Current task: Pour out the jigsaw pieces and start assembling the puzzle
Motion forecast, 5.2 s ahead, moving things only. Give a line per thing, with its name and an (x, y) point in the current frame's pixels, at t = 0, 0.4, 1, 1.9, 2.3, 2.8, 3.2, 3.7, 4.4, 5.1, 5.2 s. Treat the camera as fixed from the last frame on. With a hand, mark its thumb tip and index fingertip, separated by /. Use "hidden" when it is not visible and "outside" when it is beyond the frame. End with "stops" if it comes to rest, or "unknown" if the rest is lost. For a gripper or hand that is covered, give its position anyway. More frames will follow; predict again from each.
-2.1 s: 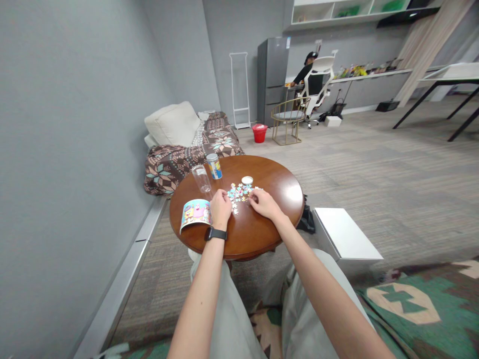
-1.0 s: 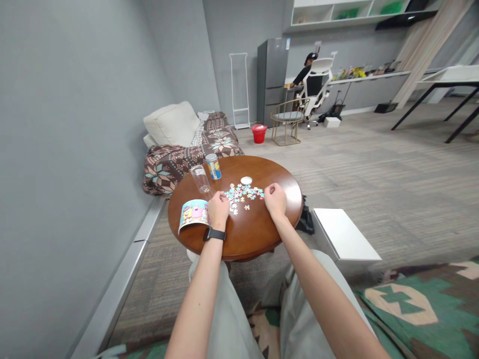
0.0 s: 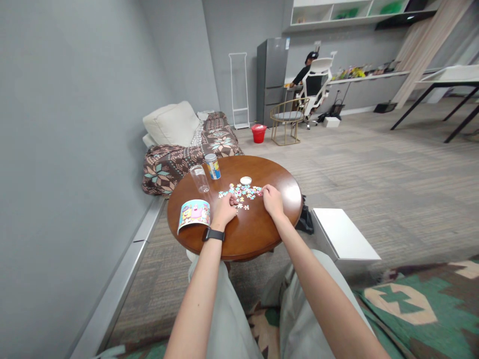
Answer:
left hand: (230, 208)/(237, 203) (232, 208)/(238, 208) (234, 207)/(240, 204) (238, 200)/(240, 202) (241, 201)/(243, 204) (239, 204)/(244, 206) (240, 208)/(245, 207) (241, 209)/(246, 207) (243, 207)/(247, 208) (223, 199)/(225, 197) (223, 199)/(225, 198)
right hand: (266, 190)/(261, 195) (266, 191)/(260, 195) (265, 191)/(260, 195) (252, 198)/(248, 200) (246, 200)/(246, 204) (249, 198)/(250, 203) (251, 199)/(250, 202) (252, 199)/(252, 202) (253, 201)/(256, 204) stops

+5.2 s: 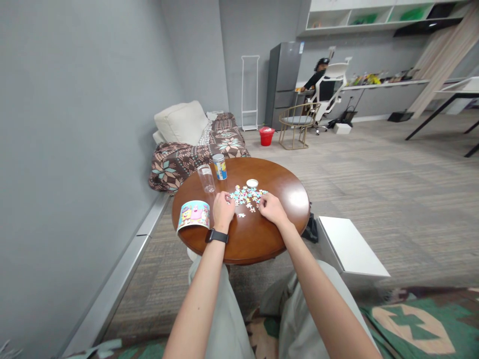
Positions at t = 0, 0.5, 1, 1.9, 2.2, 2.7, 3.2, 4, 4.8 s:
small jigsaw piece: (242, 214) hidden hidden (242, 216) (242, 217) (245, 219) (247, 217) (253, 210) (251, 212)
left hand: (229, 200)/(231, 199) (240, 211)/(242, 214) (243, 211)/(247, 208) (232, 205)/(237, 203) (233, 206)/(238, 203) (234, 205)/(239, 204) (234, 205)/(240, 203) (252, 211)/(252, 210) (249, 213)/(251, 212)
right hand: (261, 203)/(261, 207) (270, 196)/(268, 199) (277, 197)/(274, 198) (246, 218)/(242, 215) (245, 218)/(242, 216) (249, 219)/(248, 218) (250, 218)/(250, 217) (259, 197)/(258, 204) (257, 197)/(258, 201)

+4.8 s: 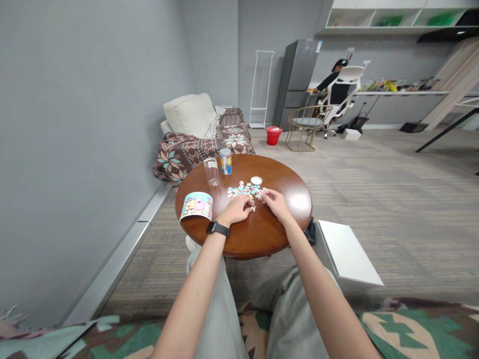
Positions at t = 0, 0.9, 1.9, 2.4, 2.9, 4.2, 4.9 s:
small jigsaw piece: (253, 208) (255, 209) (256, 209) (255, 210) (255, 210) (265, 215) (262, 214)
small jigsaw piece: (263, 192) (253, 204) (253, 204) (253, 205) (252, 203) (255, 206) (256, 208)
right hand: (261, 194)/(261, 198) (253, 206)/(254, 206) (261, 200)/(257, 204) (265, 219)/(253, 214) (262, 217)/(253, 213) (264, 216)/(261, 216) (262, 215)/(257, 214)

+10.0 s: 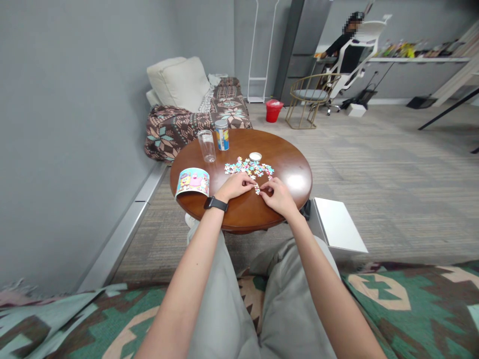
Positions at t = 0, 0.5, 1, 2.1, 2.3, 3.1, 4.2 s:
small jigsaw piece: (257, 191) (257, 191) (257, 192) (267, 185) (267, 187) (263, 189) (268, 188)
left hand: (252, 185)/(256, 186) (252, 185)/(257, 186) (252, 186)/(257, 187) (251, 184)/(254, 186) (250, 184)/(254, 186) (251, 184)/(254, 185) (232, 174)/(237, 174)
right hand: (261, 192)/(260, 191) (261, 193)/(259, 191) (261, 193)/(260, 192) (273, 189)/(267, 183) (268, 189)/(265, 186) (268, 190)/(264, 189) (274, 188)/(268, 189)

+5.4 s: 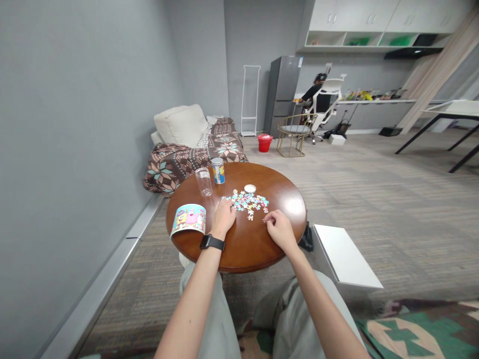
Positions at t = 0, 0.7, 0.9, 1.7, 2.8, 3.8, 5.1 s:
small jigsaw piece: hidden hidden hidden hidden (234, 191) (240, 213) (247, 221)
left hand: (230, 208)/(236, 202) (225, 206)/(227, 201) (225, 204)/(226, 197) (244, 210)/(239, 200) (234, 195)/(233, 196) (239, 211)/(239, 214) (244, 230)/(247, 220)
right hand: (270, 221)/(265, 223) (267, 220)/(262, 218) (260, 221)/(259, 211) (256, 221)/(256, 210) (263, 216)/(259, 211) (267, 214)/(264, 210) (275, 223)/(268, 215)

